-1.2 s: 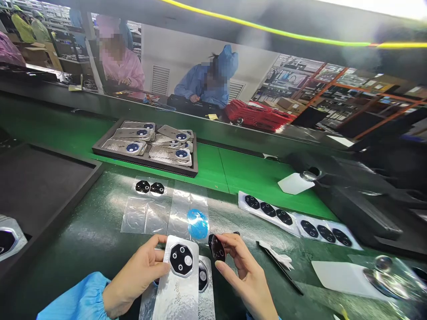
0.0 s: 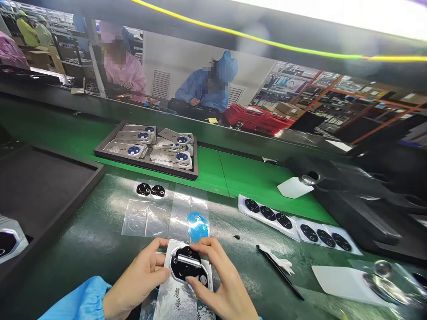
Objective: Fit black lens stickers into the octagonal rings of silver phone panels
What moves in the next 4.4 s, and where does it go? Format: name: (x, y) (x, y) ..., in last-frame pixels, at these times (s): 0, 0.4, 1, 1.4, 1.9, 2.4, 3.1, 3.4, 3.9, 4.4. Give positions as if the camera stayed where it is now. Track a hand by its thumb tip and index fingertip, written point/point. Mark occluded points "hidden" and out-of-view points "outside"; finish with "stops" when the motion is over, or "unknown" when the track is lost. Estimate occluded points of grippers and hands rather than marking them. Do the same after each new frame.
silver phone back panel: (178, 287) (176, 287) (176, 287) (177, 287) (176, 287) (175, 286) (167, 287) (167, 288) (164, 289) (163, 286)
round black lens sticker: (186, 263) (183, 264) (182, 264) (182, 264) (183, 263) (182, 262) (176, 262) (175, 262) (175, 263) (172, 259)
left hand: (180, 271)/(177, 250) (181, 269)/(177, 250) (181, 269)/(177, 251) (181, 270)/(176, 251) (180, 271)/(176, 250) (180, 271)/(176, 250) (171, 253)/(172, 244) (172, 256)/(173, 246) (171, 254)/(174, 247) (168, 248)/(169, 243)
right hand: (194, 272)/(190, 250) (188, 275)/(184, 251) (188, 275)/(182, 252) (189, 276)/(182, 253) (188, 276)/(183, 253) (188, 275)/(183, 252) (177, 272)/(176, 245) (175, 273)/(176, 245) (172, 276)/(179, 242) (190, 254)/(186, 239)

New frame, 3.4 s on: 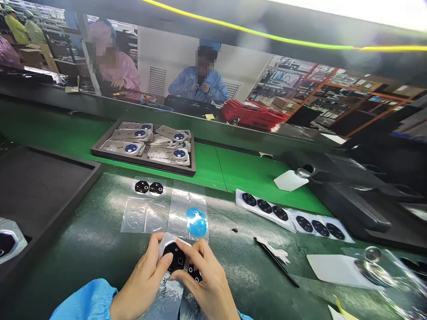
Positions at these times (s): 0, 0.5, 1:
right hand: (175, 267)/(175, 240) (171, 270)/(178, 237) (188, 248)/(184, 234)

